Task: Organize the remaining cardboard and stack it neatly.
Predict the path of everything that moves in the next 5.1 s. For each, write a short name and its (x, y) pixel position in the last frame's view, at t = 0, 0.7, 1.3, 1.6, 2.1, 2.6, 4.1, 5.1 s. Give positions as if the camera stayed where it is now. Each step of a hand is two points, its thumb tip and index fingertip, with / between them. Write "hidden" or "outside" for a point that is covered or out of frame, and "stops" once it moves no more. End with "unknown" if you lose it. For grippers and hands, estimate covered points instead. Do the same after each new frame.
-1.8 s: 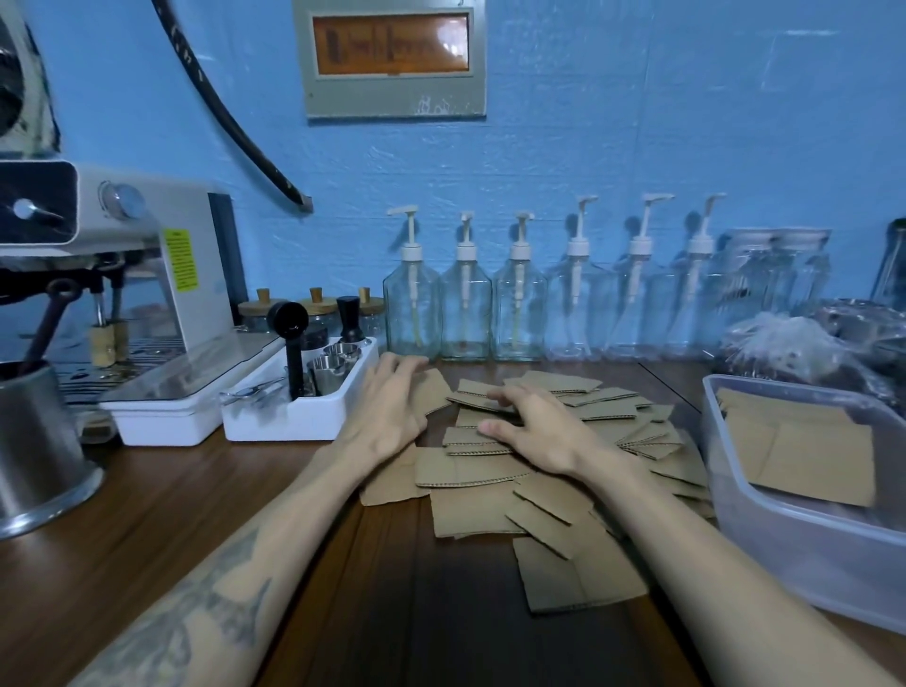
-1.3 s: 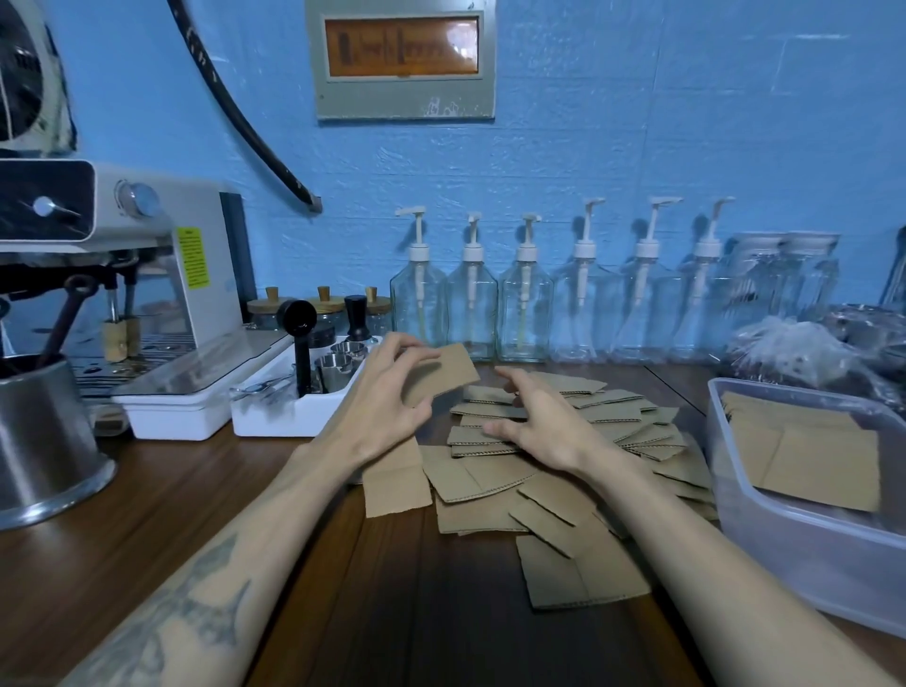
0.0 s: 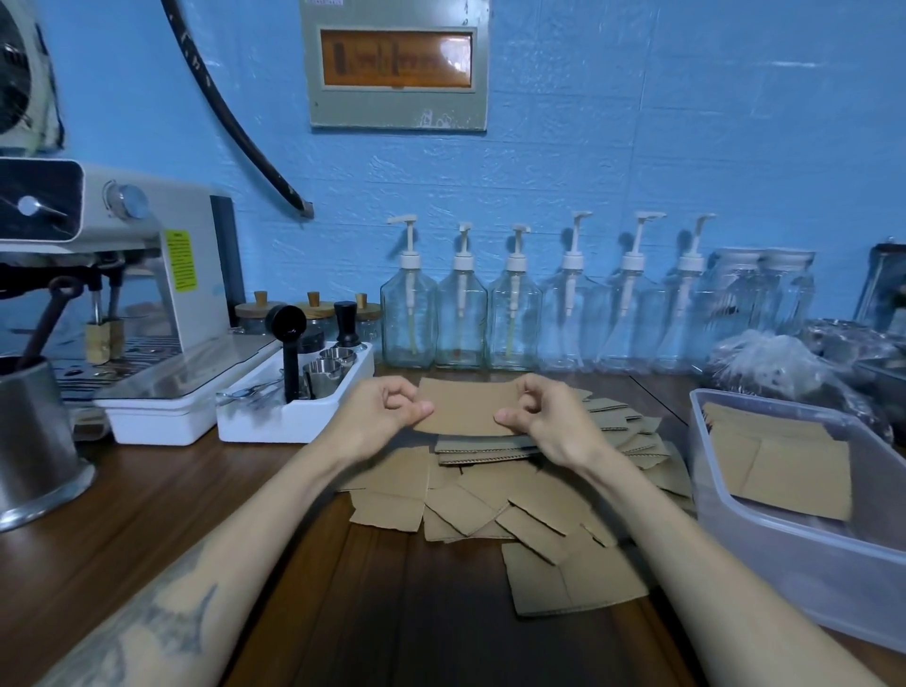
stack of brown cardboard sleeves: (467, 407) (472, 420) (470, 418) (480, 415) (487, 421) (505, 423) (482, 416) (481, 418)
brown cardboard sleeve: (392, 490) (395, 495) (386, 449) (440, 433) (427, 404) (449, 423) hidden hidden
brown cardboard sleeve: hidden hidden (351, 482) (351, 482) (351, 482) (351, 482) (386, 476) (393, 438)
left hand: (433, 406)/(424, 415) (419, 470)/(412, 448) (393, 394)/(389, 391) (401, 404)/(403, 382) (389, 383)/(387, 375) (439, 427)/(448, 391) (425, 462)/(407, 439) (411, 400)/(412, 404)
right hand: (495, 415)/(522, 411) (506, 428)/(524, 423) (503, 426)/(519, 421) (509, 432)/(514, 417) (515, 433)/(504, 399) (530, 432)/(502, 396) (518, 420)/(503, 390) (511, 422)/(495, 391)

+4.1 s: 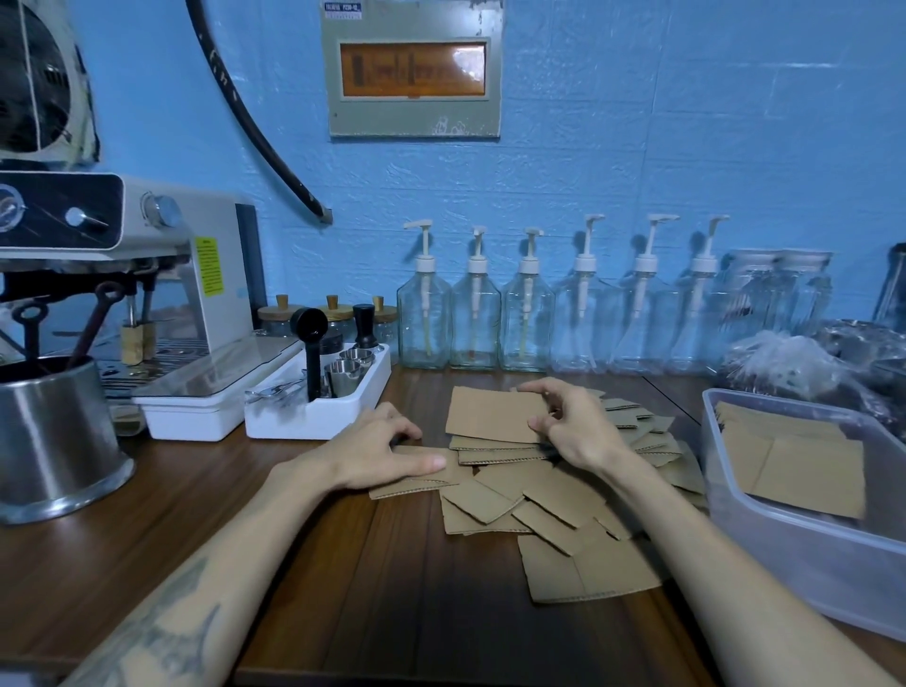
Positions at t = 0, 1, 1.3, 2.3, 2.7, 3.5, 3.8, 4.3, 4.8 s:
stack of brown cardboard sleeves: (497, 415) (496, 417) (495, 413) (474, 422) (483, 411) (491, 407) (496, 408) (490, 418) (458, 426)
brown cardboard sleeve: (412, 465) (420, 428) (431, 393) (468, 418) hidden hidden hidden hidden hidden
brown cardboard sleeve: (416, 483) (416, 483) (416, 483) (416, 483) (416, 483) (412, 460) (404, 415) (419, 402) (449, 425)
left hand: (442, 458)/(425, 436) (429, 399)/(430, 403) (409, 380)/(400, 372) (452, 409)/(445, 391) (436, 422)/(429, 400) (414, 483)/(420, 439) (402, 414)/(397, 407) (422, 409)/(413, 348) (436, 417)/(416, 385)
right hand: (532, 419)/(517, 390) (525, 421)/(510, 390) (529, 417)/(513, 388) (498, 422)/(484, 388) (516, 418)/(501, 385) (523, 412)/(511, 382) (524, 413)/(513, 385) (518, 423)/(503, 392) (516, 432)/(482, 394)

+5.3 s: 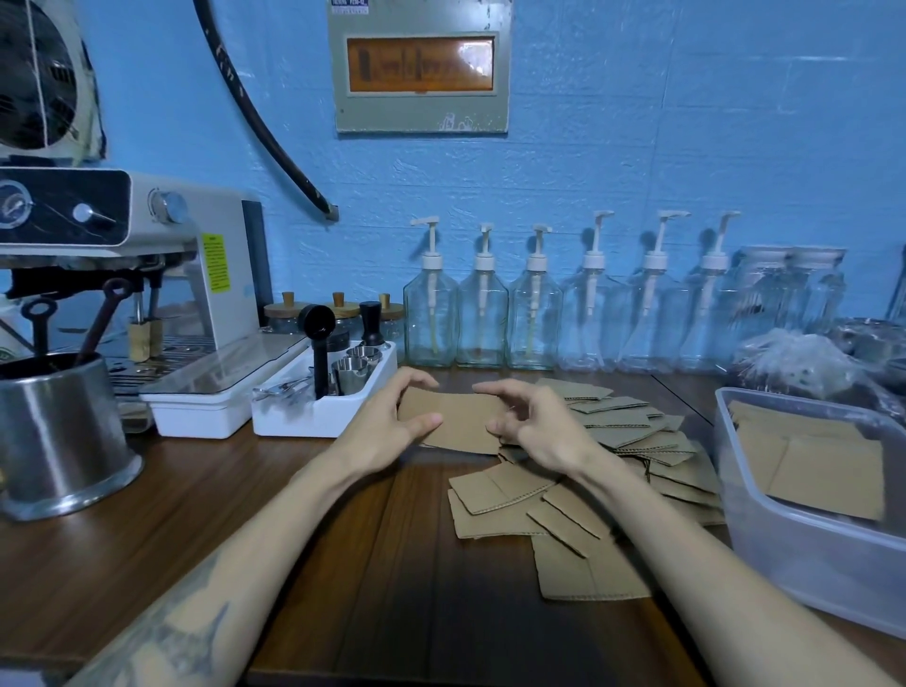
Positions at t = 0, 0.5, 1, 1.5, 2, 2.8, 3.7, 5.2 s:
stack of brown cardboard sleeves: (454, 422) (435, 432) (425, 431) (421, 430) (432, 437) (436, 435) (427, 429) (434, 433)
brown cardboard sleeve: (500, 486) (500, 486) (495, 490) (493, 443) (437, 437) hidden hidden hidden
brown cardboard sleeve: (494, 517) (494, 517) (494, 517) (494, 517) (494, 517) (494, 517) (482, 509) (432, 436)
left hand: (440, 414)/(436, 387) (417, 438)/(420, 413) (408, 439)/(413, 409) (412, 446)/(416, 408) (434, 445)/(418, 411) (422, 436)/(422, 411) (410, 436)/(418, 401) (419, 441)/(424, 408)
right hand: (492, 423)/(475, 388) (498, 435)/(484, 391) (490, 510)/(471, 470) (497, 440)/(487, 419) (472, 431)/(442, 390) (464, 443)/(457, 406) (462, 521)/(458, 477) (462, 436)/(474, 388)

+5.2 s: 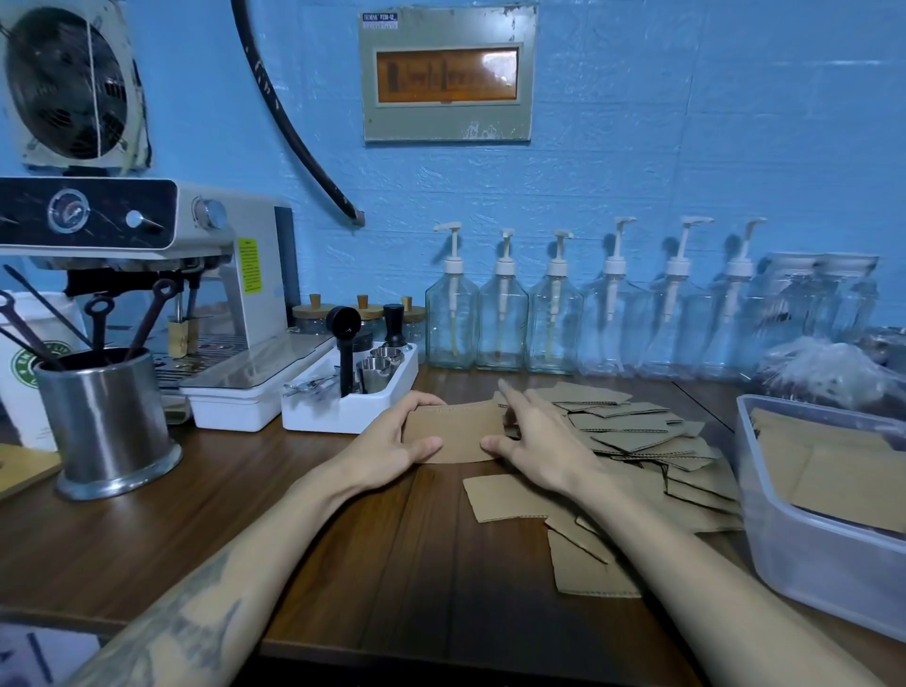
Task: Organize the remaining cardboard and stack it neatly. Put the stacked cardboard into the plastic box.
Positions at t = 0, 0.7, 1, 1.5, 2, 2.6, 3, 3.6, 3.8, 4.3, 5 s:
stack of brown cardboard sleeves: (454, 432) (449, 431) (447, 430) (448, 427) (446, 433) (460, 433) (456, 436) (458, 438) (458, 438) (480, 421) (866, 442)
brown cardboard sleeve: (512, 497) (512, 497) (506, 502) (508, 473) (508, 424) (464, 431) hidden hidden hidden hidden hidden
left hand: (440, 439)/(445, 407) (431, 435)/(438, 405) (431, 435)/(434, 404) (436, 437)/(440, 406) (437, 438)/(441, 406) (455, 444)/(447, 405) (447, 439)/(450, 387) (446, 444)/(449, 411) (447, 444)/(450, 411) (476, 426)/(466, 390) (805, 445)/(781, 378)
right hand: (482, 436)/(493, 390) (501, 445)/(503, 423) (495, 516)/(486, 471) (489, 455)/(479, 432) (510, 411)/(503, 369) (505, 429)/(524, 456) (488, 437)/(481, 387) (491, 440)/(480, 398) (487, 442)/(480, 408) (495, 418)/(490, 396) (879, 436)/(863, 408)

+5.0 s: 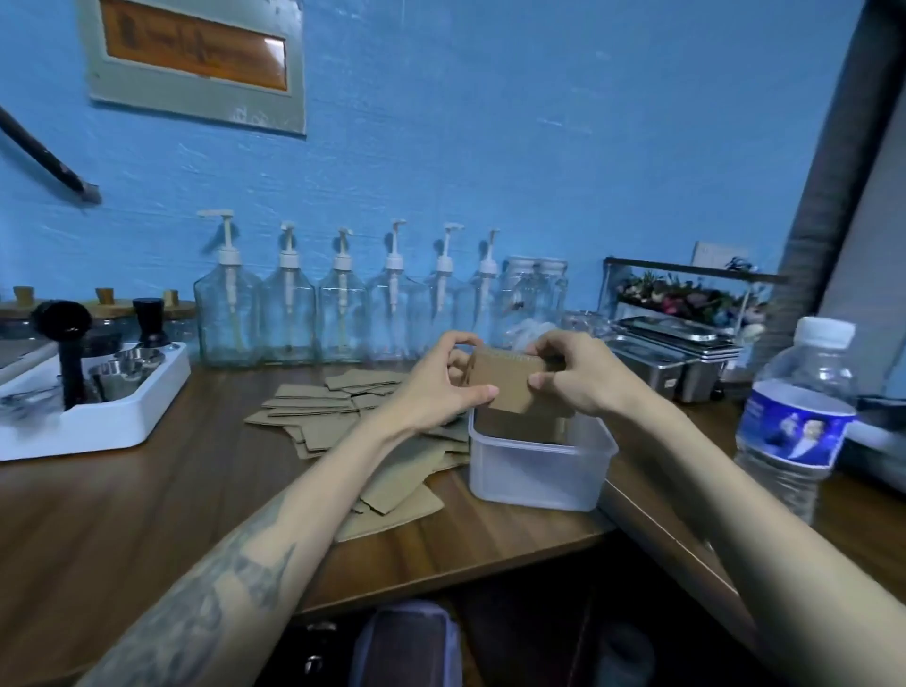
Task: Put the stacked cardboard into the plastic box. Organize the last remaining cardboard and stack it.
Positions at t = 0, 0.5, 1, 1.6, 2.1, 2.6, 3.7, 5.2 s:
stack of brown cardboard sleeves: (515, 382) (528, 420) (519, 419) (520, 414) (526, 422) stops
small stack of brown cardboard sleeves: (399, 475) (399, 475) (399, 475) (399, 475) (399, 475) (385, 480) (335, 442) (263, 432)
brown cardboard sleeve: (389, 514) (389, 514) (389, 514) (389, 514) (389, 514) (389, 514) (389, 514) (371, 496)
left hand: (495, 391)/(482, 346) (482, 406)/(478, 376) (477, 407)/(480, 379) (440, 385)/(442, 370) (335, 423)/(335, 414) (405, 507)/(382, 459) (297, 424)/(298, 423) (215, 435)/(205, 421)
right hand: (532, 379)/(526, 362) (546, 418)/(537, 404) (532, 413)/(524, 388) (511, 393)/(511, 374) (352, 392)/(351, 377) (374, 427)/(369, 418) (342, 429)/(339, 420) (357, 534)/(359, 471)

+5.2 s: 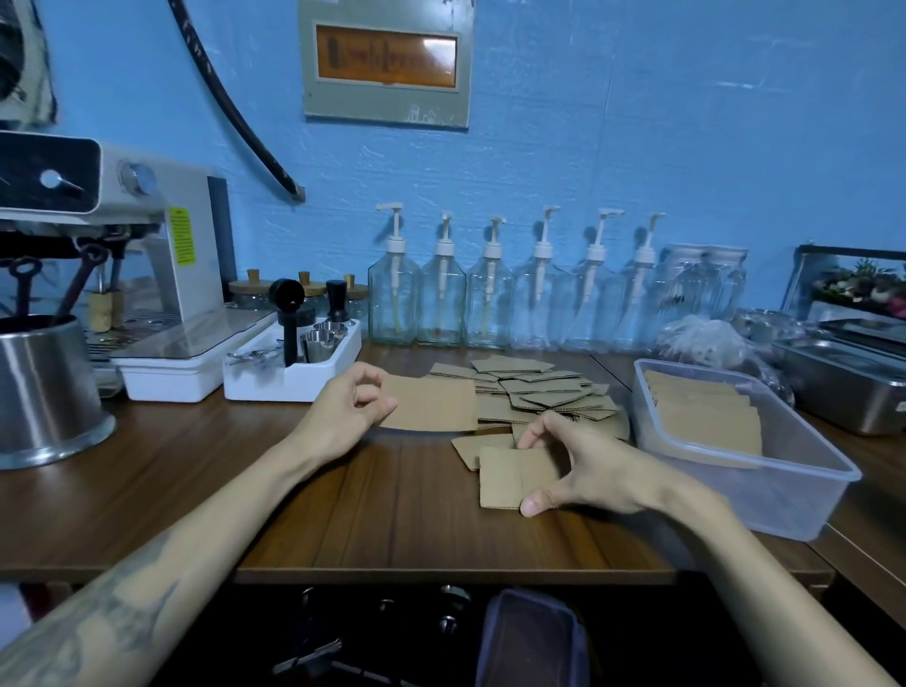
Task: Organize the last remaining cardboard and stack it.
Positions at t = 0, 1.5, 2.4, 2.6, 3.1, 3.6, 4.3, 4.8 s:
small stack of brown cardboard sleeves: (428, 404) (412, 408) (412, 408) (409, 407) (406, 406) (415, 410) stops
brown cardboard sleeve: (524, 479) (412, 408) hidden hidden hidden hidden hidden hidden
brown cardboard sleeve: (481, 449) (481, 449) (482, 453) (471, 448) (459, 387) (454, 402) (419, 412) hidden
left hand: (393, 400)/(386, 387) (389, 412)/(402, 382) (390, 411)/(401, 382) (388, 412)/(399, 383) (388, 414)/(401, 381) (399, 435)/(410, 384) (401, 413)/(413, 385) (400, 414)/(410, 386)
right hand: (521, 511)/(520, 451) (458, 405)/(432, 375) (478, 465)/(477, 431) (465, 469)/(466, 420) (471, 365)/(473, 355) (488, 400)/(485, 399) (453, 414)/(446, 370) (514, 433)/(514, 401)

